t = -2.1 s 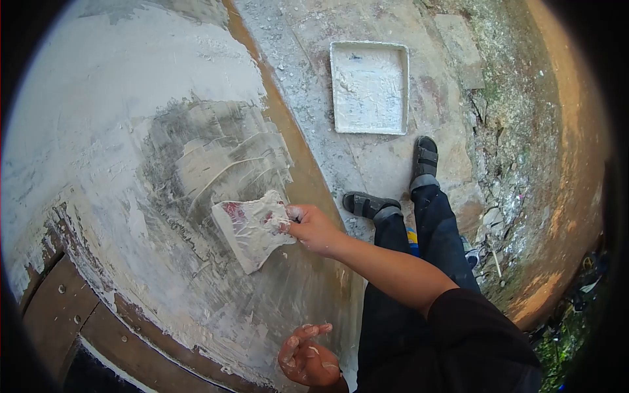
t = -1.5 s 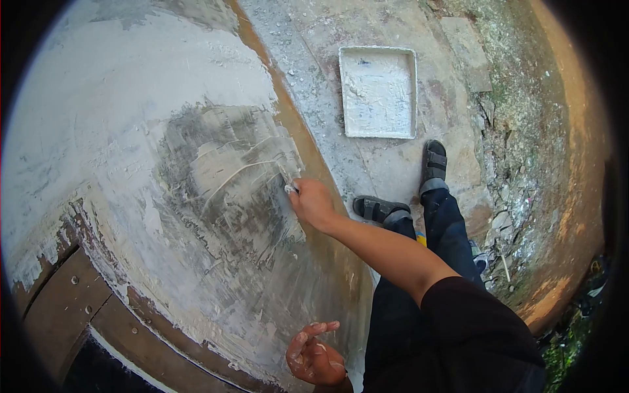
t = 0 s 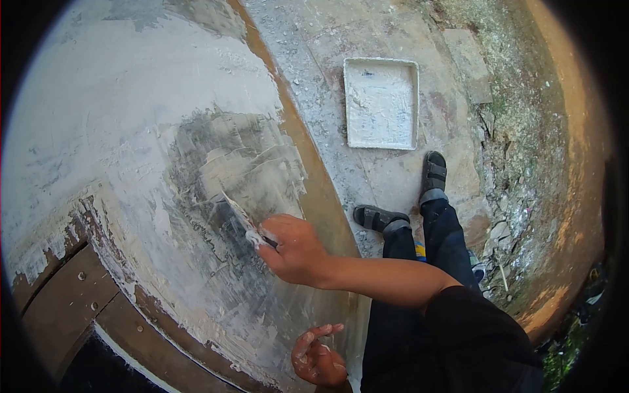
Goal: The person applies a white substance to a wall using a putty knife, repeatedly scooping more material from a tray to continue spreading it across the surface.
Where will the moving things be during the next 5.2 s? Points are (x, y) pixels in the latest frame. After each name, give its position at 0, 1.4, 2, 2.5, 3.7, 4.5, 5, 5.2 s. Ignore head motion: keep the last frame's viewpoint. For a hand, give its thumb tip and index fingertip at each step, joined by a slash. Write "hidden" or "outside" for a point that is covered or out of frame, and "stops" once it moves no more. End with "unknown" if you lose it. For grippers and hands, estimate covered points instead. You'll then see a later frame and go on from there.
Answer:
plaster-covered putty knife: (246, 220) (296, 233) (332, 203) (295, 233) (400, 97) (368, 89) (379, 93) (388, 94)
left hand: (322, 350)/(302, 329) (331, 324)/(308, 302) (366, 274)/(359, 253) (367, 300)/(353, 279) (405, 135)/(398, 126) (402, 121)/(399, 113) (405, 118)/(402, 108) (404, 138)/(402, 127)
right hand: (261, 245)/(263, 237) (316, 233)/(306, 228) (342, 205)/(338, 203) (307, 256)/(303, 245) (407, 107)/(407, 110) (377, 90)/(380, 94) (390, 95)/(386, 95) (401, 97)/(396, 97)

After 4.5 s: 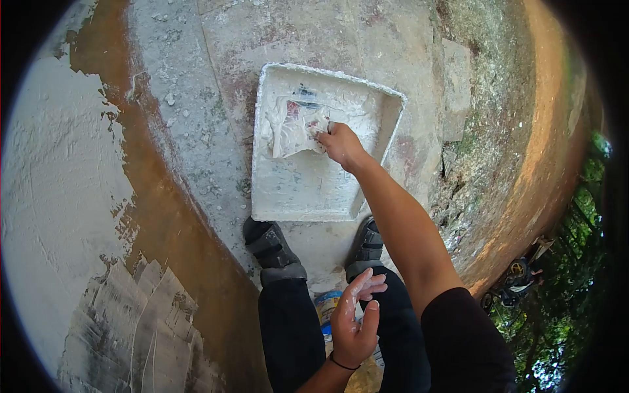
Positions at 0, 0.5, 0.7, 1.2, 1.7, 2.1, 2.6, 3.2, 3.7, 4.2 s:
plaster-covered putty knife: (300, 129) (326, 166) (350, 191) (472, 296) outside outside outside (236, 377) outside outside
left hand: (373, 302)/(368, 271) (383, 315)/(382, 284) (366, 325)/(367, 302) outside outside outside outside outside outside outside
right hand: (318, 136)/(321, 141) (348, 177)/(340, 172) (375, 204)/(364, 198) (487, 307)/(482, 293) outside outside outside (250, 374)/(242, 370) outside outside

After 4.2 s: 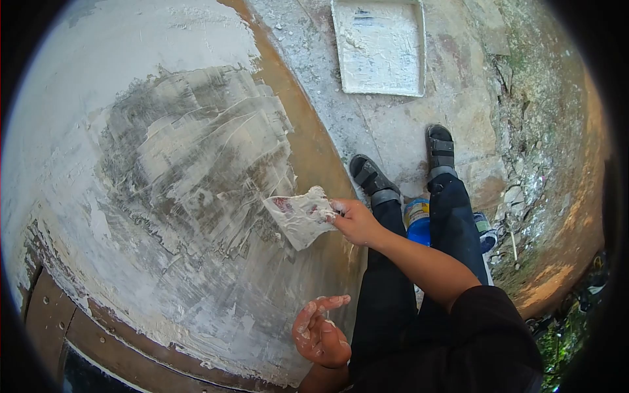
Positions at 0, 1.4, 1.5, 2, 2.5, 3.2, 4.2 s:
plaster-covered putty knife: (303, 216) (315, 171) (324, 165) (288, 212) (320, 174) (296, 179) (322, 152)
left hand: (328, 325)/(303, 299) (331, 305)/(311, 280) (330, 308)/(309, 283) (349, 321)/(324, 295) (337, 299)/(318, 275) (333, 302)/(314, 278) (326, 284)/(303, 257)
right hand: (325, 217)/(316, 210) (331, 172)/(327, 169) (339, 167)/(334, 162) (298, 242)/(299, 232) (337, 176)/(335, 174) (304, 205)/(304, 196) (336, 159)/(337, 157)

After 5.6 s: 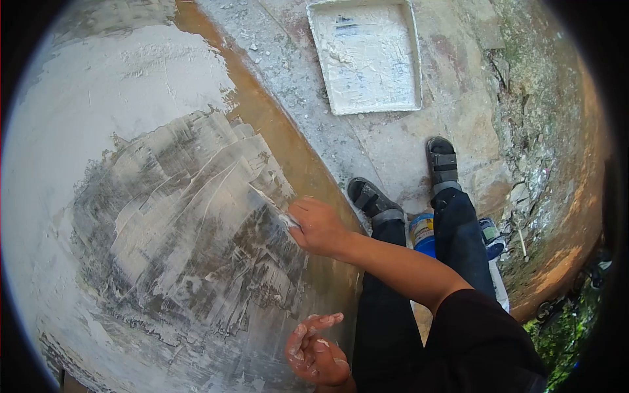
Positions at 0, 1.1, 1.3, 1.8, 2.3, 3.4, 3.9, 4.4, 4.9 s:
plaster-covered putty knife: (274, 206) (293, 170) (269, 163) (271, 165) (267, 174) (189, 235) (269, 267) (393, 55) (372, 51)
left hand: (322, 344)/(291, 320) (317, 325)/(292, 297) (318, 323)/(290, 297) (307, 333)/(277, 306) (307, 353)/(280, 330) outside outside (393, 154)/(378, 135) (396, 155)/(387, 140)
right hand: (292, 225)/(291, 215) (298, 193)/(301, 185) (273, 180)/(275, 171) (277, 187)/(279, 176) (274, 200)/(275, 188) (204, 260)/(212, 252) (302, 288)/(307, 277) (405, 62)/(407, 68) (387, 60)/(390, 65)

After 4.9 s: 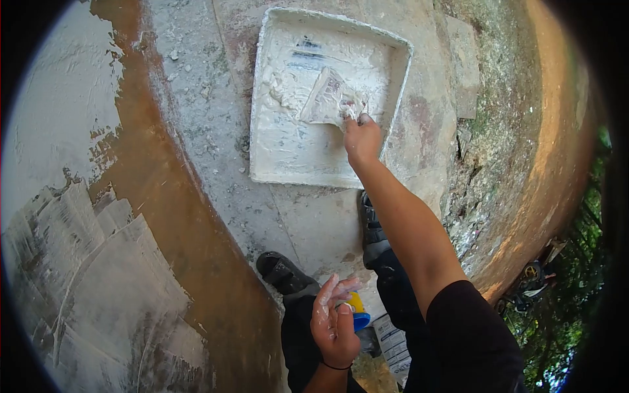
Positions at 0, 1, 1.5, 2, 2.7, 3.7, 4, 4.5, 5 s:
plaster-covered putty knife: (332, 100) (326, 92) (326, 100) (318, 108) outside outside outside outside (229, 376)
left hand: (345, 305)/(333, 276) (346, 295)/(338, 264) (340, 297)/(334, 267) (340, 301)/(332, 271) outside outside outside outside outside
right hand: (349, 118)/(351, 126) (348, 111)/(349, 116) (348, 116)/(351, 123) (336, 123)/(331, 122) outside outside outside outside (249, 384)/(243, 373)

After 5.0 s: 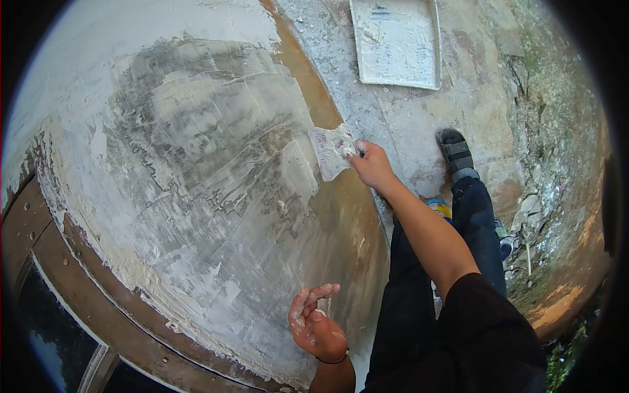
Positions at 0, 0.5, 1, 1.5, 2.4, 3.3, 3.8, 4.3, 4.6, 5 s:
plaster-covered putty knife: (333, 150) (253, 213) (304, 174) (305, 166) (327, 149) (308, 148) (343, 120) (428, 27) (415, 35) (383, 34)
left hand: (318, 314)/(298, 287) (313, 337)/(285, 307) (319, 324)/(296, 294) (320, 320)/(296, 290) (319, 339)/(289, 310) (313, 301)/(283, 266) (364, 208)/(333, 150) (414, 57)/(405, 48) (402, 51)/(397, 44) (386, 43)/(385, 39)
right hand: (346, 159)/(344, 155) (263, 259)/(263, 246) (325, 175)/(324, 175) (312, 193)/(313, 184) (331, 166)/(335, 163) (309, 171)/(313, 164) (372, 133)/(376, 133) (438, 34)/(439, 38) (423, 44)/(424, 46) (392, 40)/(391, 37)

